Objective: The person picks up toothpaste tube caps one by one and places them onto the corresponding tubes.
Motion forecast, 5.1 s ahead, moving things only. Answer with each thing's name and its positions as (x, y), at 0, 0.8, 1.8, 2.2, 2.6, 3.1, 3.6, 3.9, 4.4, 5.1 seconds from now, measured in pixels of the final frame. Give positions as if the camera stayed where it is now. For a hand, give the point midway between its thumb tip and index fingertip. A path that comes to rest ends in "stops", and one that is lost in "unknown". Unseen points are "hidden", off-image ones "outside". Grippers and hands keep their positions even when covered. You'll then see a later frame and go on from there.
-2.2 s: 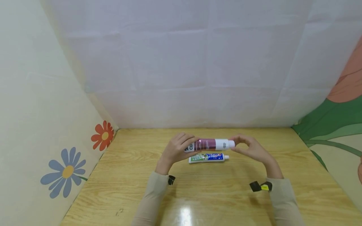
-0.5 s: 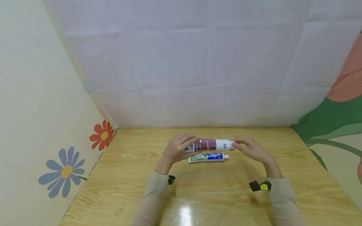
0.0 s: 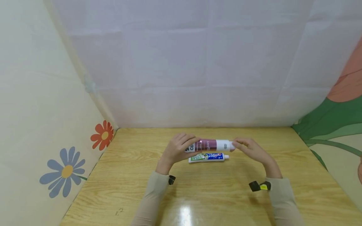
pink and white toothpaste tube: (208, 145) (208, 145) (209, 146) (209, 145) (209, 145) (210, 149) (208, 155) (210, 159) (210, 164) (209, 170)
white toothpaste cap: (232, 145) (233, 145) (235, 146) (234, 145) (234, 145) (235, 150) (233, 155) (235, 159) (234, 164) (233, 171)
left hand: (194, 146) (195, 147) (196, 147) (196, 147) (195, 146) (195, 151) (193, 156) (193, 160) (192, 165) (192, 171)
right hand: (226, 146) (227, 146) (229, 147) (227, 144) (225, 147) (226, 152) (225, 157) (226, 161) (226, 166) (224, 172)

